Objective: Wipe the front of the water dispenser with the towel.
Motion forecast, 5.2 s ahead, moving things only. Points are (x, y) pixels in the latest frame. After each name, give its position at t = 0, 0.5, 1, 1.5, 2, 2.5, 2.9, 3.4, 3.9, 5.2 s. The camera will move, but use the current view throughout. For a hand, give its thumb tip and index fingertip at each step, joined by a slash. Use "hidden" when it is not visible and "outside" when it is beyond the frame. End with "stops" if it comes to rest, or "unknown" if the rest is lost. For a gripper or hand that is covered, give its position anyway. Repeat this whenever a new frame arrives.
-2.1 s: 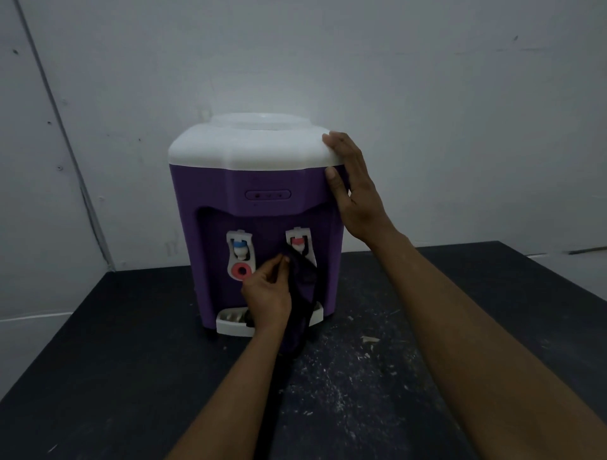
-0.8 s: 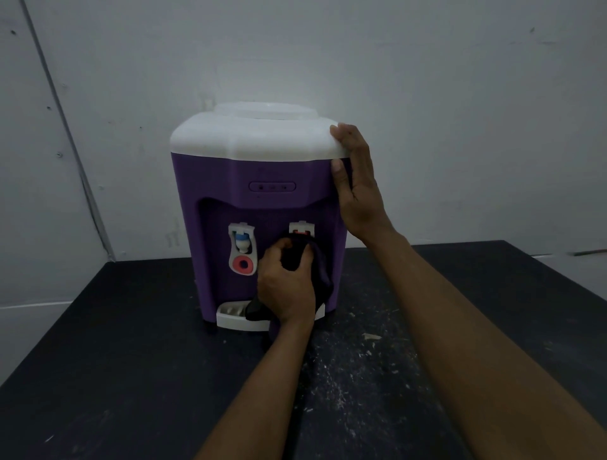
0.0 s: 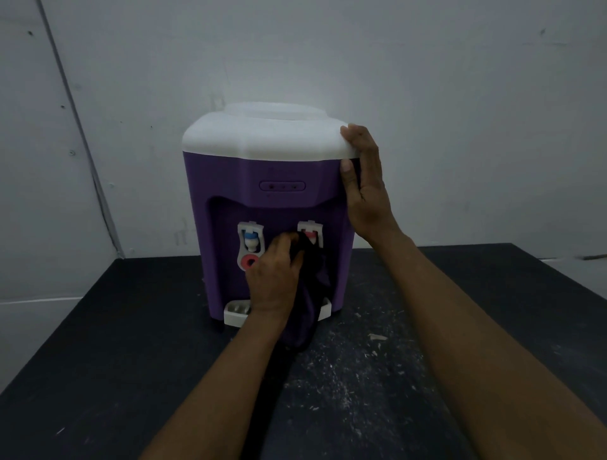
dark purple and black towel: (309, 289) (309, 292) (323, 279) (319, 283) (315, 285) (309, 291) (321, 286) (321, 290) (323, 294) (322, 295)
left hand: (301, 252)/(293, 242) (306, 251)/(295, 243) (310, 227)/(302, 224) (314, 237)/(299, 226) (311, 260)/(301, 232) (296, 257)/(293, 257) (300, 252)/(301, 259) (303, 289)/(311, 288) (302, 273)/(312, 274) (303, 265)/(306, 277)

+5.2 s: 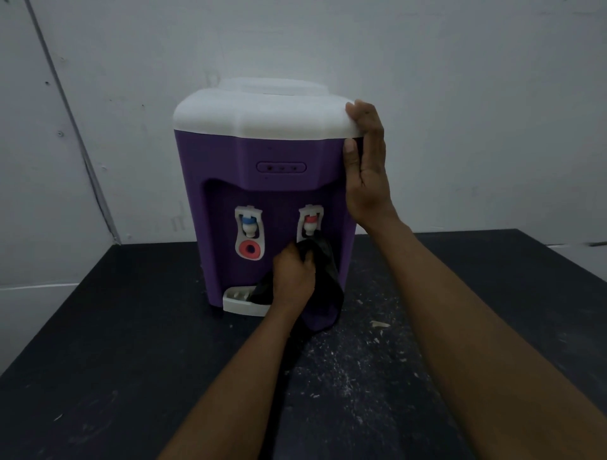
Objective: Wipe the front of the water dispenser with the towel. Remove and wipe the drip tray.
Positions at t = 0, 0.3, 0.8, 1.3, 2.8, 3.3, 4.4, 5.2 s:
dark purple and black towel: (323, 283) (318, 284) (307, 290) (290, 299) (273, 304) (277, 301) (266, 295) (259, 297)
left hand: (303, 252)/(306, 264) (291, 260)/(299, 262) (288, 256)/(271, 276) (277, 282)/(277, 265) (264, 309)/(252, 266) (241, 292)/(209, 279) (220, 285)/(205, 255) (221, 294)/(203, 258)
right hand: (348, 142)/(350, 110) (348, 141)/(352, 107) (338, 197)/(354, 170) (312, 299)/(303, 278) (277, 294)/(283, 271) (280, 288)/(283, 274) (273, 296)/(257, 279) (267, 294)/(251, 282)

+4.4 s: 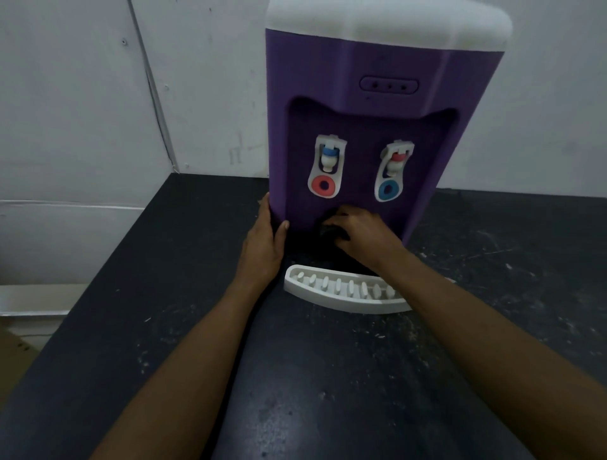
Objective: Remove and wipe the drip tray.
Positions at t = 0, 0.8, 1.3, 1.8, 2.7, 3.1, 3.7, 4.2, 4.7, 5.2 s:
dark purple and black towel: (329, 237) (322, 238) (370, 246) (366, 241) (302, 236) (337, 236) (309, 235) (351, 236) (382, 238) (388, 247)
left hand: (286, 221)/(272, 189) (285, 231)/(269, 192) (286, 231)/(269, 193) (285, 232)/(270, 194) (284, 232)/(273, 191) (285, 233)/(271, 193) (285, 228)/(273, 190) (286, 228)/(274, 193) (285, 229)/(268, 194) (319, 291)/(308, 261)
right hand: (337, 238)/(321, 220) (331, 235)/(314, 222) (386, 232)/(379, 231) (382, 236)/(363, 228) (319, 241)/(294, 224) (353, 241)/(331, 223) (329, 237)/(308, 218) (364, 238)/(344, 219) (397, 246)/(381, 226) (400, 236)/(405, 244)

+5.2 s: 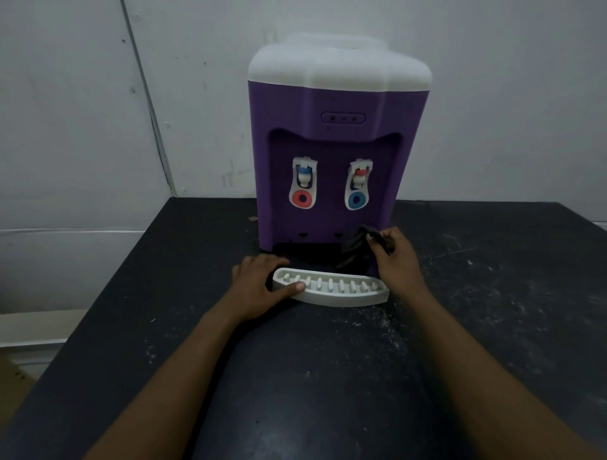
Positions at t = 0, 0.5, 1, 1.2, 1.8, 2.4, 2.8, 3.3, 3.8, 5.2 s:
dark purple and black towel: (360, 248) (336, 254) (308, 267) (308, 272) (294, 235) (291, 239) (288, 238) (290, 239) (293, 241) (283, 238)
white slotted drip tray: (331, 287) (306, 277) (267, 289) (266, 298) (279, 307) (264, 303) (276, 309) (276, 307) (275, 305) (274, 299)
left hand: (302, 287)/(293, 264) (273, 258)/(275, 253) (252, 227)/(278, 236) (257, 232)/(284, 242) (281, 236)/(300, 255) (269, 231)/(287, 251) (278, 233)/(295, 259) (279, 236)/(296, 260) (277, 237)/(292, 258) (269, 230)/(291, 247)
right hand: (370, 238)/(374, 245) (350, 236)/(345, 243) (315, 233)/(322, 261) (317, 233)/(302, 240) (292, 242)/(285, 231) (294, 246)/(290, 239) (289, 248)/(285, 232) (291, 248)/(285, 237) (293, 251)/(288, 242) (281, 252)/(275, 235)

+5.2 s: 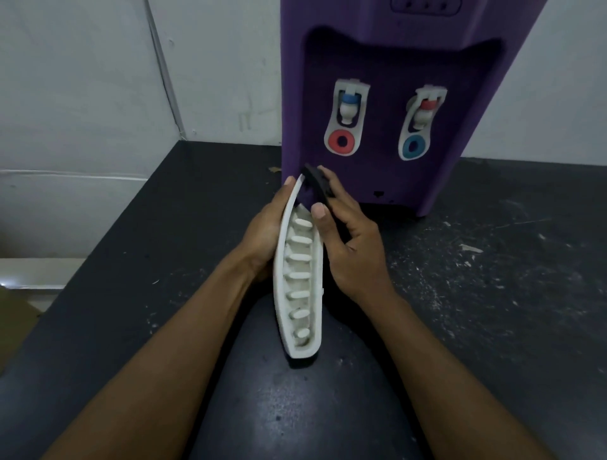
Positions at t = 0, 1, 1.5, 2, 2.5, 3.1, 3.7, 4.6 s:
dark purple and black towel: (316, 191) (308, 190) (302, 193) (291, 190) (295, 191) (286, 204) (288, 204) (284, 209)
white slotted drip tray: (299, 267) (296, 257) (283, 265) (280, 251) (287, 251) (281, 253) (281, 249) (282, 248)
left hand: (298, 180)/(324, 203) (280, 171)/(314, 189) (283, 178)/(308, 193) (264, 170)/(297, 185) (272, 173)/(299, 186) (279, 167)/(299, 180) (275, 178)/(293, 188) (267, 176)/(288, 185)
right hand: (313, 209)/(305, 187) (306, 211)/(301, 204) (294, 221)/(283, 221) (291, 220)/(288, 213) (304, 215)/(300, 210) (270, 243)/(265, 248) (281, 231)/(271, 232) (277, 246)/(271, 249)

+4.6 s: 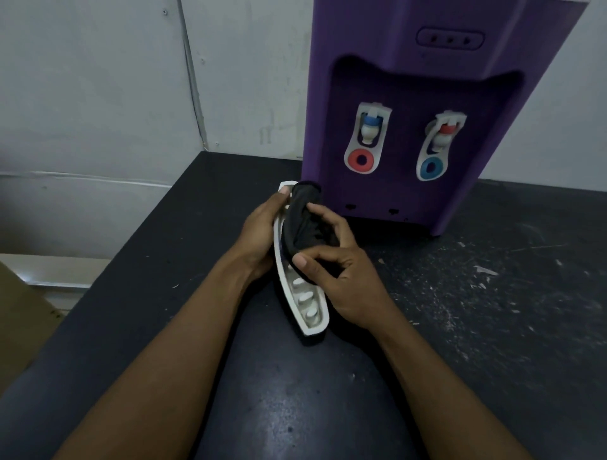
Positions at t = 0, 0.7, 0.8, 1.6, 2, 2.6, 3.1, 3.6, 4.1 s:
dark purple and black towel: (303, 223) (300, 232) (303, 229) (304, 235) (300, 237) (300, 258) (298, 263) (299, 257) (288, 267)
white slotted drip tray: (298, 260) (292, 259) (291, 261) (285, 253) (289, 254) (294, 277) (290, 279) (283, 271) (286, 266)
left hand: (288, 189)/(307, 199) (284, 180)/(296, 197) (286, 183)/(299, 201) (277, 180)/(300, 190) (284, 177)/(294, 193) (316, 207)/(321, 225) (317, 203)/(324, 226) (298, 197)/(304, 218) (300, 194)/(310, 209)
right hand: (295, 258)/(289, 260) (291, 252)/(295, 260) (302, 249)/(303, 254) (294, 257)/(290, 254) (288, 259)/(288, 259) (285, 286)/(306, 276) (288, 288)/(308, 275) (299, 277)/(305, 271) (278, 293)/(299, 276)

